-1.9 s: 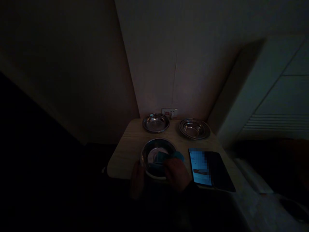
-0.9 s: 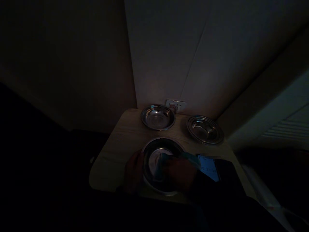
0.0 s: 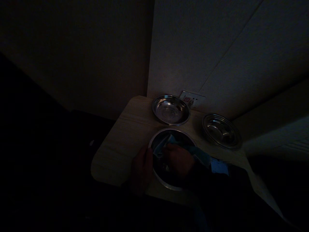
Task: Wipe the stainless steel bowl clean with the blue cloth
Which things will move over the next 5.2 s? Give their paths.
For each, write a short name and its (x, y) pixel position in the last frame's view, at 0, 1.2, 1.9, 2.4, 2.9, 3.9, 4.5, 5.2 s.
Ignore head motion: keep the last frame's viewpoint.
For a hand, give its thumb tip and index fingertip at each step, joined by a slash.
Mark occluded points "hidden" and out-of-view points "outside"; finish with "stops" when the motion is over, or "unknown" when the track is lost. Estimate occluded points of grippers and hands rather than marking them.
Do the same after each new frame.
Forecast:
blue cloth: (173, 147) (169, 151) (167, 147) (166, 145) (165, 155) (171, 142) (174, 136) (199, 143)
left hand: (150, 149)/(154, 148) (151, 150)/(152, 141) (150, 149)/(152, 140) (150, 150)/(151, 141) (148, 150)/(149, 141) (148, 150)/(149, 140) (149, 152)/(151, 141) (146, 157)/(146, 144)
right hand: (167, 157)/(164, 158) (164, 162)/(159, 160) (161, 157)/(161, 158) (165, 141)/(164, 141) (166, 166)/(163, 168) unknown

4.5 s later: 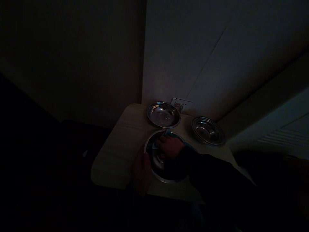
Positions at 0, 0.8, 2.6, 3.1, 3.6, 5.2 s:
blue cloth: (168, 138) (188, 141) (153, 159) (153, 163) (153, 160) (200, 154)
stainless steel bowl with label: (166, 155) (167, 160) hidden (172, 173) (171, 173) (178, 167)
right hand: (161, 149)/(158, 145) (185, 154)/(179, 153) (143, 179)/(135, 173) (149, 161)/(142, 160) (150, 160)/(144, 160) (210, 132)/(198, 129)

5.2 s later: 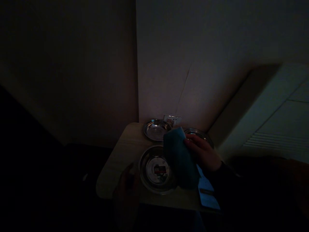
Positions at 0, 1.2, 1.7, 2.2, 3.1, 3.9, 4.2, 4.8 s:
blue cloth: (180, 158) (165, 176) (159, 168) (176, 190) (179, 187) (167, 158) (167, 162) (166, 160)
left hand: (140, 171)/(133, 164) (138, 165)/(141, 169) (152, 170)/(154, 169) unknown
right hand: (183, 141)/(179, 139) (191, 152)/(185, 152) (164, 194)/(153, 180) (178, 170)/(171, 163) (184, 202)/(171, 169) (160, 169)/(155, 164) (156, 170)/(153, 168) (152, 170)/(150, 169)

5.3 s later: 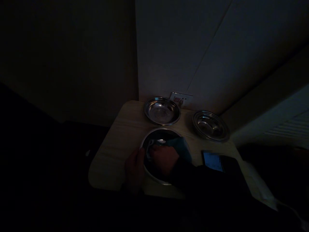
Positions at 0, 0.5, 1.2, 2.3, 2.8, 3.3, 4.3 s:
blue cloth: (172, 148) (171, 150) (173, 153) (168, 152) (161, 157) (165, 161) (167, 163)
right hand: (155, 156)/(153, 157) (158, 165)/(155, 165) (161, 171)/(159, 170) (157, 166)/(150, 164) (145, 167)/(141, 164) (147, 192)/(141, 170) (158, 198)/(150, 191)

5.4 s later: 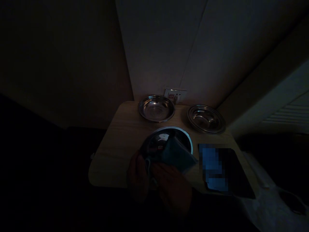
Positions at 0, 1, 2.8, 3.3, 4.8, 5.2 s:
blue cloth: (171, 157) (164, 139) (172, 154) (168, 160) (152, 175) (154, 177)
stainless steel bowl with label: (166, 153) (161, 150) (163, 150) (163, 151) (157, 149) (160, 149)
left hand: (138, 156)/(140, 153) (138, 151)/(140, 149) (137, 153)/(140, 151) (136, 155)/(137, 151) (133, 150)/(135, 148) (136, 152)/(138, 150)
right hand: (157, 183)/(149, 166) (155, 148)/(151, 144) (162, 174)/(155, 174) (157, 173)/(148, 168) (152, 183)/(144, 164) (155, 175)/(145, 159)

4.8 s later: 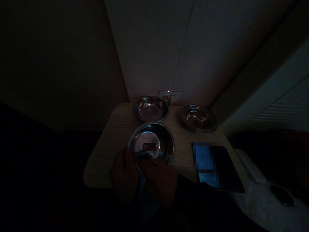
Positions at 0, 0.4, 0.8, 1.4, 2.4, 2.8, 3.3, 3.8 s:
blue cloth: (145, 174) (147, 176) (151, 175) (161, 169) (157, 171) (154, 168) (164, 165) (186, 168)
stainless steel bowl with label: (151, 149) (154, 149) (156, 147) (160, 150) (158, 152) (160, 151) (157, 151) (152, 152)
left hand: (127, 150)/(129, 148) (130, 152)/(133, 150) (132, 152)/(136, 150) (136, 151)/(139, 149) (135, 152)/(137, 150) (136, 151)/(139, 150) (131, 151)/(135, 150) (126, 154)/(129, 151)
right hand: (146, 182)/(138, 163) (148, 173)/(139, 159) (153, 173)/(145, 163) (159, 172)/(154, 169) (157, 173)/(150, 169) (152, 172)/(144, 162) (165, 169)/(163, 169) (192, 172)/(181, 161)

